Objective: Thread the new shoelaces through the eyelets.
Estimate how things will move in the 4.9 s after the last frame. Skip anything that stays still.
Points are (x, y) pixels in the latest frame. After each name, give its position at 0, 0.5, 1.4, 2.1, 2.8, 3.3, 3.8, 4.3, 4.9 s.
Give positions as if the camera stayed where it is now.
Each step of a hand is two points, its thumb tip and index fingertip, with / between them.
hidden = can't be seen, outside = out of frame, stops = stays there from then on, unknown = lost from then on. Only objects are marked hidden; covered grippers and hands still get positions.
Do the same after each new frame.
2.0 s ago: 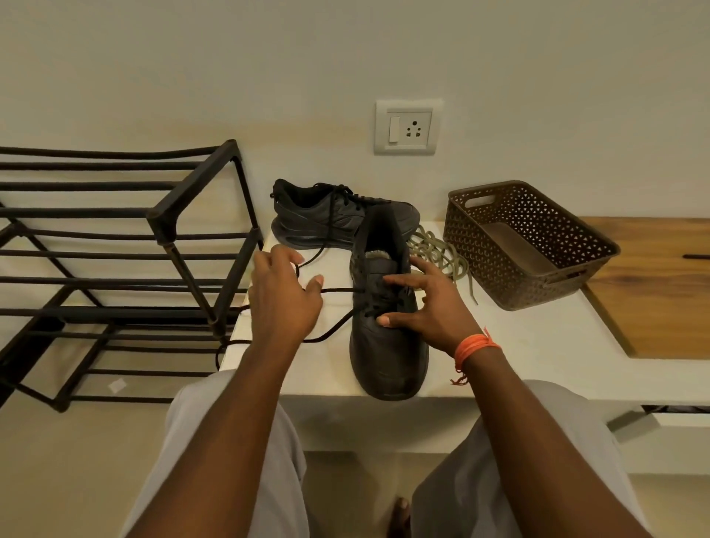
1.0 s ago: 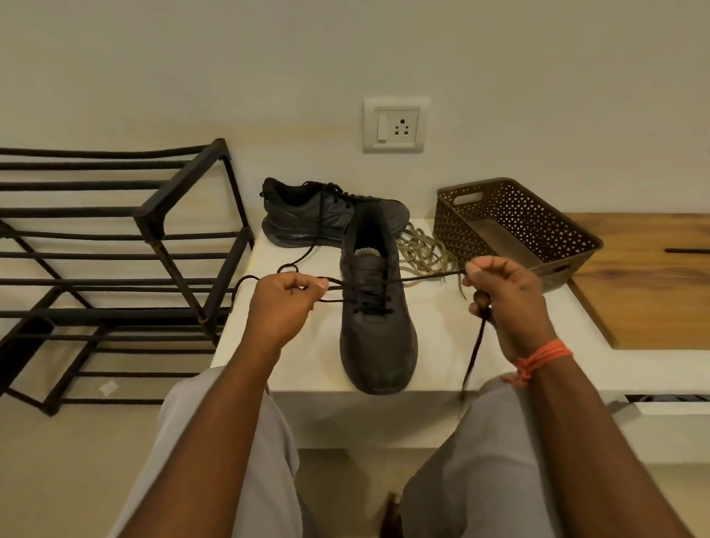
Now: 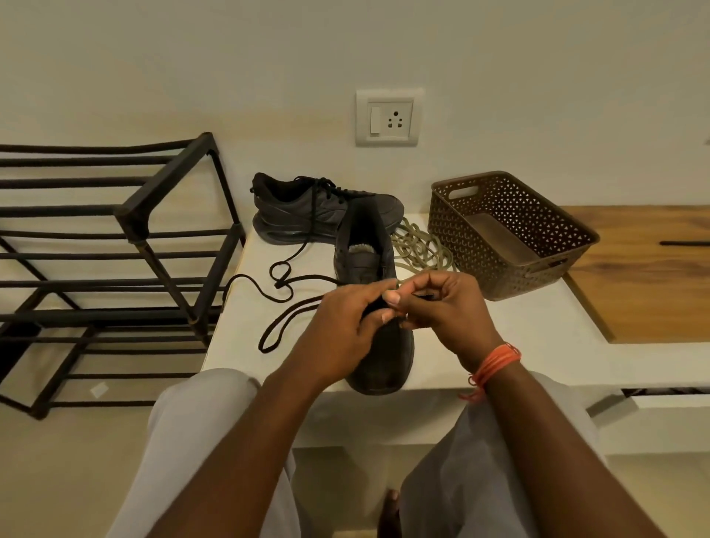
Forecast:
black sneaker: (371, 291) (371, 291) (375, 304) (379, 305) (384, 304) (385, 305) (383, 303) (370, 303) (370, 304)
black shoelace: (327, 295) (335, 285) (375, 298) (378, 298) (376, 297) (381, 296) (383, 290) (360, 294) (362, 295)
left hand: (390, 307)/(398, 274) (386, 302)/(388, 293) (374, 280)/(375, 274) (381, 281)/(380, 273) (367, 280)/(366, 279) (379, 276)/(376, 276) (385, 305)/(367, 265) (363, 315)/(348, 243) (363, 319)/(348, 246)
right hand: (392, 295)/(395, 297) (394, 299)/(393, 302) (387, 301)/(396, 278) (389, 295)/(398, 278) (390, 303)/(398, 285) (393, 284)/(397, 277) (432, 268)/(426, 277) (382, 281)/(394, 285) (385, 280)/(393, 287)

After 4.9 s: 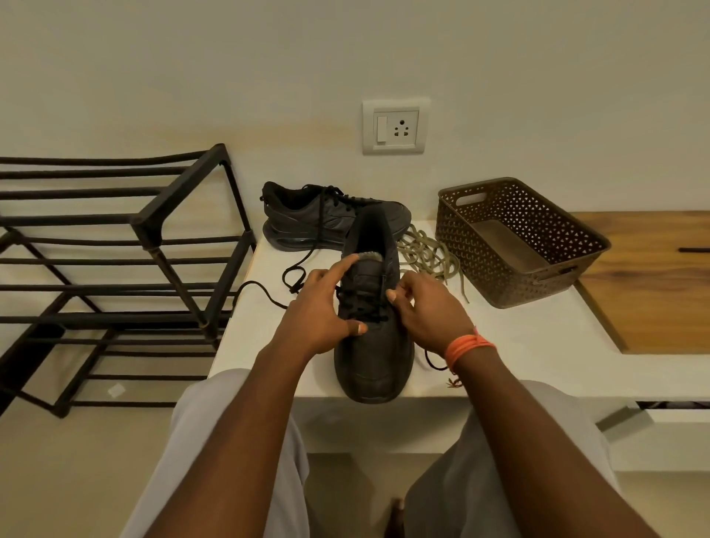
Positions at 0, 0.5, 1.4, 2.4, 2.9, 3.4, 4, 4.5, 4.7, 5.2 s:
black shoelace: (366, 302) (376, 298) (366, 283) (360, 292) (356, 290) (333, 275) (335, 274) (356, 289) (357, 288) (343, 282)
left hand: (367, 326)/(352, 253) (373, 296)/(337, 251) (357, 276)/(347, 278) (347, 281)/(347, 281) (342, 261)/(343, 263) (293, 224)/(294, 230) (234, 234)/(235, 238) (346, 261)/(342, 244) (345, 260)/(342, 246) (282, 270)/(293, 254)
right hand: (388, 287)/(397, 294) (402, 282)/(430, 273) (373, 278)/(372, 263) (372, 272)/(369, 273) (361, 282)/(363, 265) (359, 311)/(361, 261) (357, 315)/(367, 258) (361, 309)/(387, 263) (372, 301)/(382, 282) (367, 304)/(374, 269)

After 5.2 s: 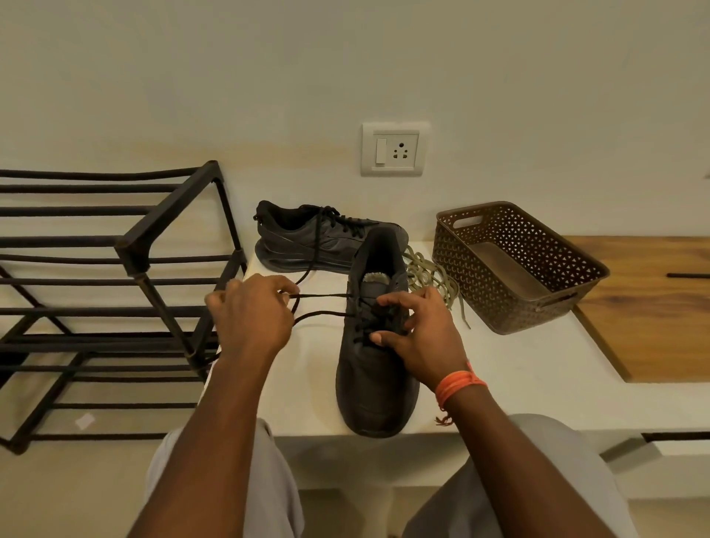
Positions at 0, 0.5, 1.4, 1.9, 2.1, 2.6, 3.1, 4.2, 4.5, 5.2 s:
black shoelace: (344, 308) (351, 311) (358, 313) (403, 300) (410, 302) (376, 308) (380, 324) (373, 306) (310, 358) (378, 318)
left hand: (280, 296)/(290, 279) (325, 281)/(321, 273) (367, 280)/(375, 303) (360, 263)/(394, 309) (398, 308)/(402, 270) (303, 266)/(315, 285) (351, 321)/(334, 324) (352, 296)/(350, 305) (225, 240)/(243, 258) (378, 281)/(380, 280)
right hand: (370, 333)/(377, 296) (375, 336)/(380, 298) (339, 356)/(339, 316) (460, 257)/(443, 265) (465, 255)/(445, 273) (470, 276)/(459, 279) (467, 271)/(454, 286) (388, 321)/(439, 226) (289, 409)/(284, 343) (414, 310)/(417, 306)

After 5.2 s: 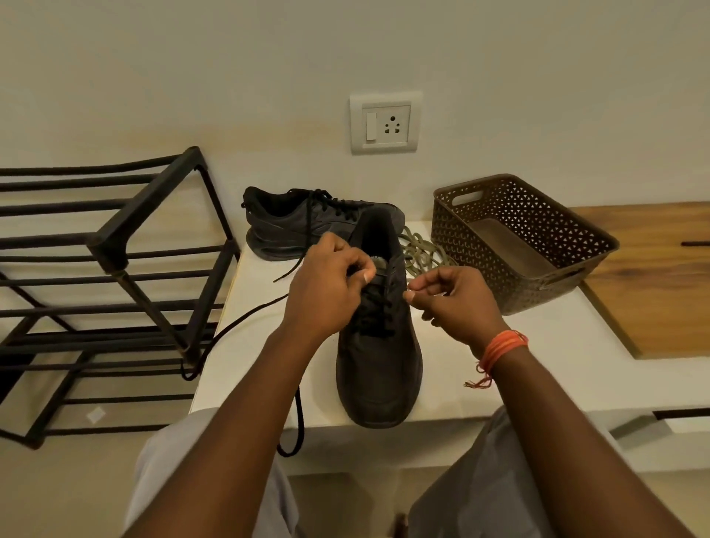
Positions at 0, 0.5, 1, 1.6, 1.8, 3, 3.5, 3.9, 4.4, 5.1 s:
black sneaker: (378, 324) (378, 324) (383, 326) (384, 325) (387, 325) (398, 328) (385, 333) (383, 332) stops
black shoelace: (372, 305) (378, 308) (377, 316) (378, 309) (380, 308) (392, 300) (391, 302) (381, 308) (383, 301) (386, 301)
left hand: (370, 266)/(372, 265) (378, 278)/(379, 275) (381, 284)/(380, 279) (378, 286)/(377, 278) (380, 283)/(383, 279) (392, 307)/(385, 279) (392, 324)/(359, 246) (392, 354)/(367, 270) (388, 358)/(367, 277) (392, 349)/(365, 272)
right hand: (408, 295)/(412, 291) (399, 298)/(401, 292) (377, 297)/(402, 294) (381, 283)/(400, 294) (386, 283)/(401, 299) (464, 255)/(454, 261) (457, 362)/(471, 375) (397, 286)/(411, 300) (444, 299)/(458, 283) (479, 286)/(486, 297)

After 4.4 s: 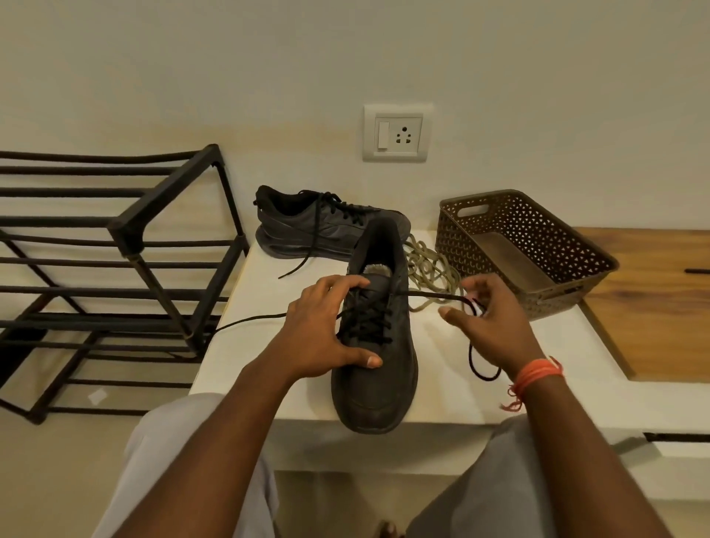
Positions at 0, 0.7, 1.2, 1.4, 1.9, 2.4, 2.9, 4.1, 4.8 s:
black shoelace: (383, 303) (386, 304) (380, 308) (383, 308) (388, 306) (391, 310) (378, 306) (369, 293) (369, 293)
left hand: (384, 357)/(369, 279) (387, 349)/(367, 274) (381, 337)/(361, 261) (383, 336)/(364, 262) (372, 307)/(364, 262) (380, 286)/(372, 283) (341, 285)/(328, 278) (361, 270)/(353, 262) (354, 274)/(355, 265)
right hand: (442, 305)/(457, 291) (477, 296)/(483, 307) (433, 279)/(425, 280) (432, 285)/(426, 289) (408, 296)/(408, 290) (417, 284)/(415, 285) (414, 279)/(399, 268) (374, 274)/(369, 258) (374, 272)/(374, 260)

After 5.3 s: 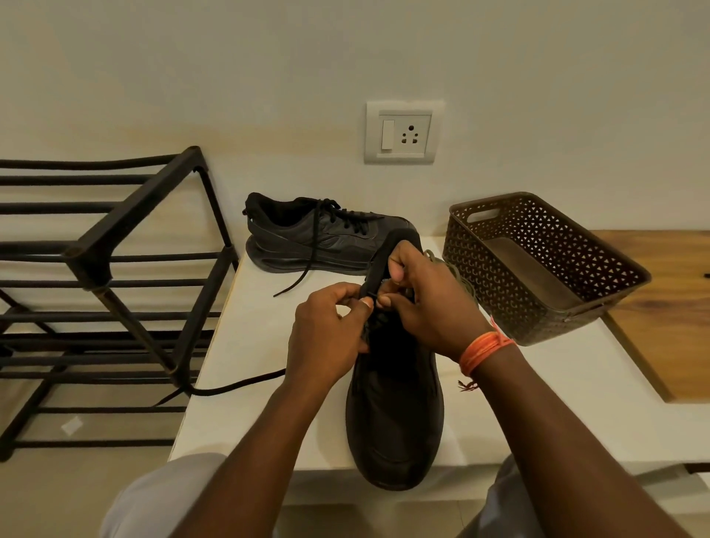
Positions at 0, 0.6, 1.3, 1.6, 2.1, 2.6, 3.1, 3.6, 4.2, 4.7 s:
left hand: (368, 296)/(364, 285) (357, 297)/(361, 285) (371, 288)/(362, 282) (363, 294)/(359, 285) (356, 299)/(350, 281) (358, 298)/(355, 280) (359, 299)/(356, 284) (380, 326)/(367, 290) (383, 299)/(359, 276) (380, 299)/(367, 276)
right hand: (390, 291)/(392, 281) (392, 286)/(403, 283) (387, 289)/(390, 275) (380, 292)/(383, 274) (379, 289)/(386, 270) (382, 285)/(390, 267) (378, 285)/(387, 270) (389, 286)/(397, 281) (390, 286)/(396, 287) (392, 289)/(394, 265)

